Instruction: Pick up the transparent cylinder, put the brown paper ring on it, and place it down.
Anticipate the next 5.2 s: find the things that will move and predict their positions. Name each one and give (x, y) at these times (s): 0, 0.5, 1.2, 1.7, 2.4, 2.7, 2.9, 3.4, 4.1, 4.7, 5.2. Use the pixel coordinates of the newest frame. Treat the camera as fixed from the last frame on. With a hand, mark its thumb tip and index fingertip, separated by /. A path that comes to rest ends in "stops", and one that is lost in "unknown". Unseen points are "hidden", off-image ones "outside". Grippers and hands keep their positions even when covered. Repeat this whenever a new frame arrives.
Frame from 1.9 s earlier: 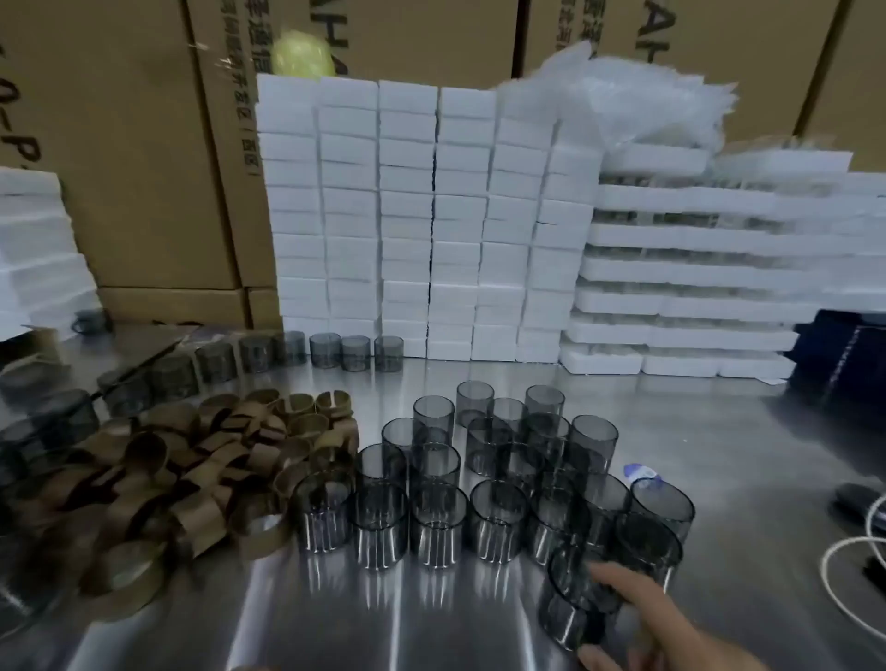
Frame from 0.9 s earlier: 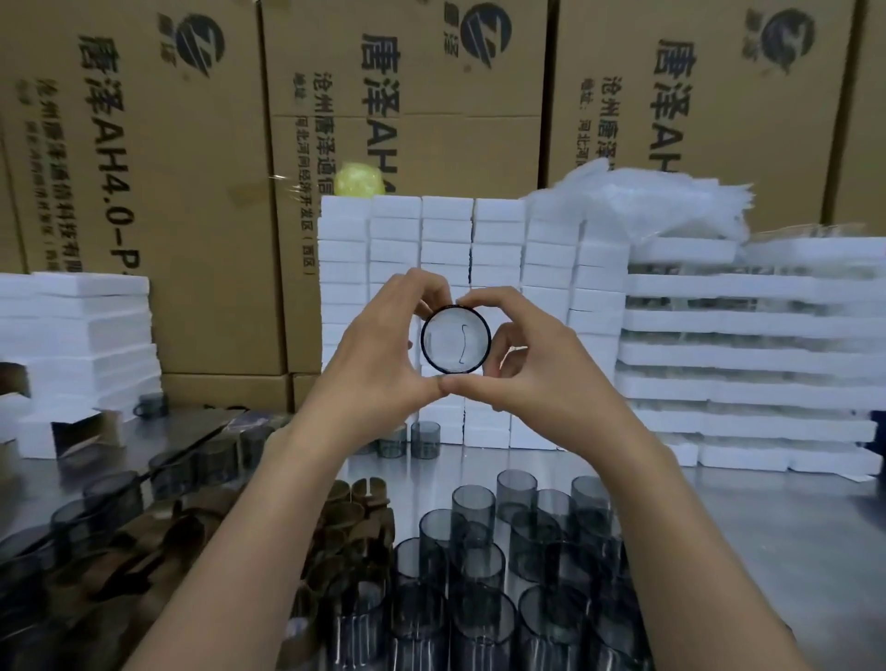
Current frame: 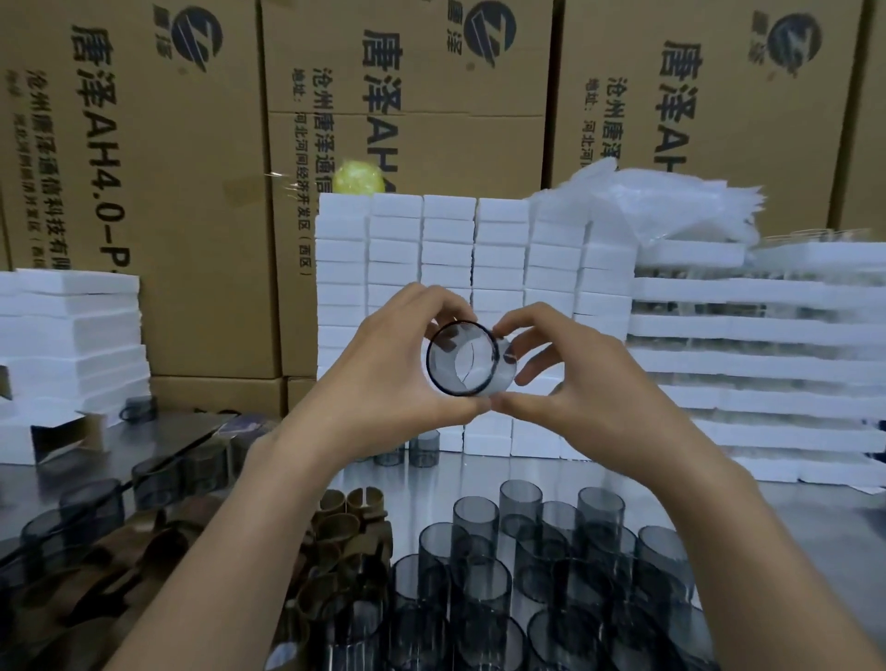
smoky transparent cylinder: (467, 358) (497, 361) (509, 420) (507, 403) (505, 356) (497, 350) (487, 351) (503, 349) (487, 359) (461, 373) (474, 379)
brown paper ring: (365, 502) (365, 502) (367, 489) (409, 436) (448, 390) (444, 391) (444, 390) (471, 393) (445, 397) (444, 413) (469, 411)
left hand: (493, 402)/(477, 325) (481, 406)/(497, 326) (383, 495)/(368, 506) (409, 428)/(406, 443) (436, 347)/(455, 384) (437, 339)/(453, 391) (433, 343)/(453, 403) (474, 340)/(483, 395) (444, 303)/(480, 388) (447, 331)/(496, 381) (440, 349)/(501, 365)
right hand: (483, 402)/(495, 341) (468, 390)/(486, 365) (492, 477)/(492, 407) (484, 460)/(495, 403) (478, 385)/(496, 331) (472, 380)/(471, 339) (449, 415)/(459, 338) (447, 416)/(487, 331) (418, 421)/(462, 351) (413, 452)/(420, 313) (468, 454)/(485, 338)

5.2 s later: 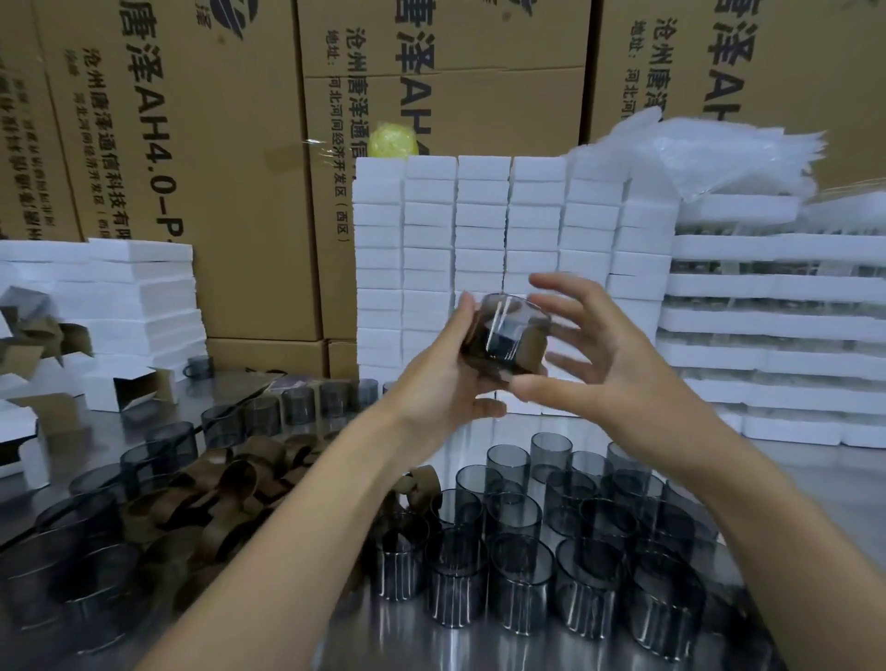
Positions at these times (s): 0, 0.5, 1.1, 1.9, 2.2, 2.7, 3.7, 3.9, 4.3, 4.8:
smoky transparent cylinder: (507, 336) (518, 459) (522, 476) (518, 512) (522, 518) (511, 445) (489, 462) (486, 461) (487, 461) (518, 426)
brown paper ring: (507, 343) (518, 459) (522, 473) (518, 501) (522, 510) (510, 428) (488, 452) (486, 453) (487, 457) (514, 427)
left hand: (478, 295)/(535, 312) (478, 414)/(529, 444) (482, 414)/(540, 474) (468, 406)/(475, 509) (471, 417)/(509, 511) (487, 431)/(536, 443) (464, 419)/(542, 463) (464, 425)/(539, 462) (463, 429)/(545, 460) (478, 419)/(550, 436)
right hand: (505, 387)/(521, 283) (558, 412)/(505, 420) (565, 415)/(518, 454) (557, 410)/(544, 505) (567, 406)/(552, 509) (533, 437)/(532, 417) (520, 496)/(508, 429) (519, 496)/(509, 430) (515, 494)/(507, 428) (519, 430)/(545, 426)

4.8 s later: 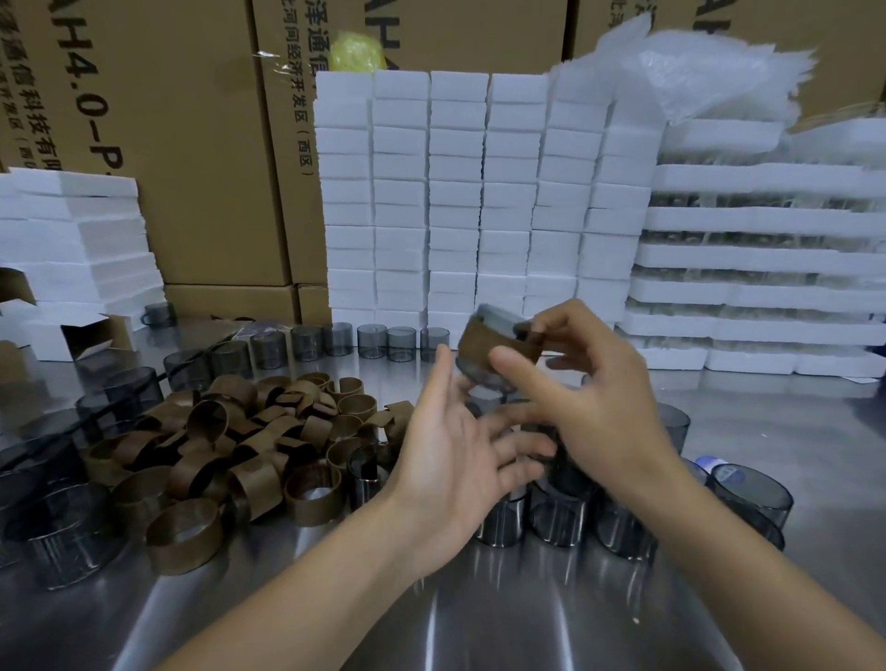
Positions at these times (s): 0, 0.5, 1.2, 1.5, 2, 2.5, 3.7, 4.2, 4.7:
smoky transparent cylinder: (497, 347) (543, 353) (578, 357) (588, 358) stops
brown paper ring: (493, 349) (541, 355) (578, 360) (588, 361) stops
smoky transparent cylinder: (755, 531) (755, 531) (755, 531) (755, 531) (755, 531) (685, 458) (484, 335) (495, 345) (524, 383)

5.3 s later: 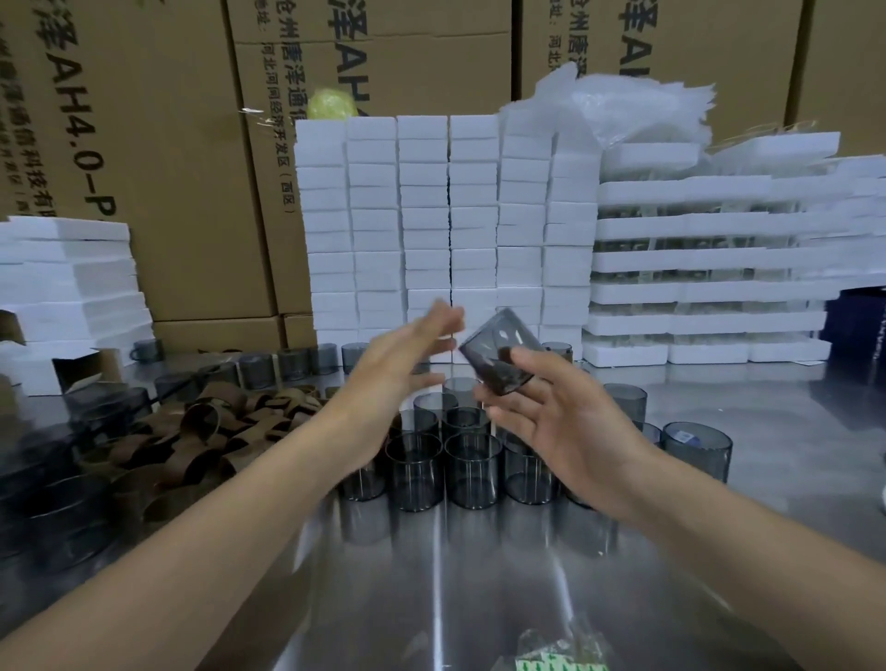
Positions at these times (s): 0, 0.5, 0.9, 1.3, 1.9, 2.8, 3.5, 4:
smoky transparent cylinder: (501, 351) (537, 363) (532, 366) (526, 360) (534, 355) (556, 369) (538, 407) (519, 365)
brown paper ring: hidden hidden hidden (381, 335) (494, 387) (499, 376) (522, 412) (511, 378)
left hand: (449, 304)/(470, 318) (394, 400)/(391, 377) (397, 411)/(389, 399) (380, 338)/(380, 309) (470, 400)/(496, 368) (471, 367)/(496, 343) (496, 389)/(526, 365) (489, 351)/(506, 349)
right hand: (510, 357)/(485, 359) (515, 363)/(521, 339) (509, 367)/(517, 342) (496, 379)/(523, 331) (493, 404)/(525, 323) (495, 391)/(541, 337) (491, 432)/(509, 342) (496, 418)/(521, 310)

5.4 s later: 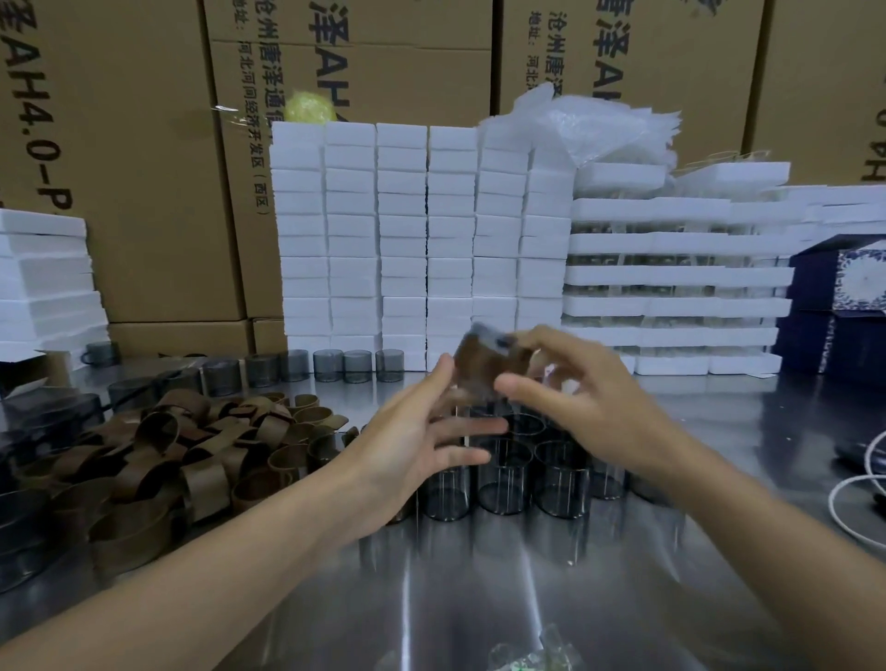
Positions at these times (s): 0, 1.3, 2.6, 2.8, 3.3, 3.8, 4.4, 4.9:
smoky transparent cylinder: (491, 362) (572, 378) stops
brown paper ring: (489, 365) (574, 383) stops
smoky transparent cylinder: (602, 415) (602, 415) (437, 349) (429, 348) (426, 350) (428, 351) (446, 367) (434, 364)
left hand: (448, 353)/(488, 366) (429, 361)/(454, 381) (451, 386)/(422, 312) (444, 383)/(415, 314) (441, 387)/(413, 315) (443, 390)/(416, 317) (418, 327)/(474, 398) (401, 326)/(462, 390)
right hand: (500, 373)/(502, 355) (609, 416)/(617, 416) (482, 404)/(476, 333) (479, 412)/(472, 332) (478, 412)/(469, 333) (480, 413)/(470, 335) (470, 417)/(477, 325) (468, 426)/(475, 329)

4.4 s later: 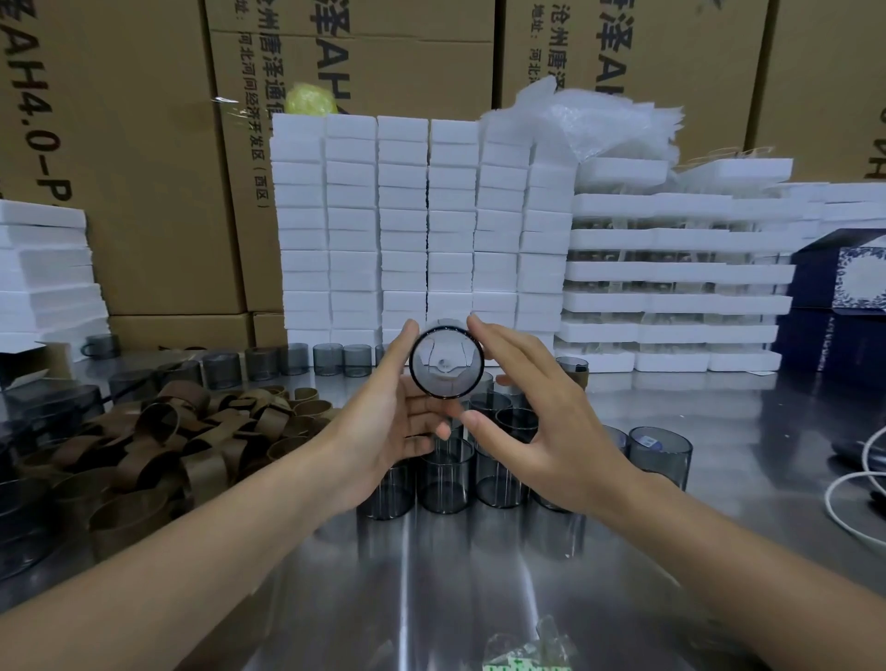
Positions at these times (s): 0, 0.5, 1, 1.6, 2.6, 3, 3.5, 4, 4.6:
smoky transparent cylinder: (446, 360) (434, 356) (428, 361) (441, 374) (495, 378) (498, 381) (500, 365) (506, 365) (518, 382)
brown paper ring: hidden hidden hidden (328, 418) (327, 412) (350, 389) (441, 373) (463, 386) (477, 398)
left hand: (418, 319)/(473, 391) (401, 319)/(462, 383) (427, 326)/(460, 347) (412, 313)/(486, 393) (353, 406)/(348, 416) (362, 379)/(359, 369) (452, 394)/(447, 345) (484, 403)/(463, 369) (464, 363)/(474, 382)
right hand: (469, 410)/(477, 319) (467, 419)/(474, 322) (463, 425)/(454, 344) (464, 405)/(463, 328) (486, 385)/(487, 399) (474, 407)/(496, 330) (482, 391)/(492, 328) (464, 426)/(500, 343) (464, 428)/(510, 350)

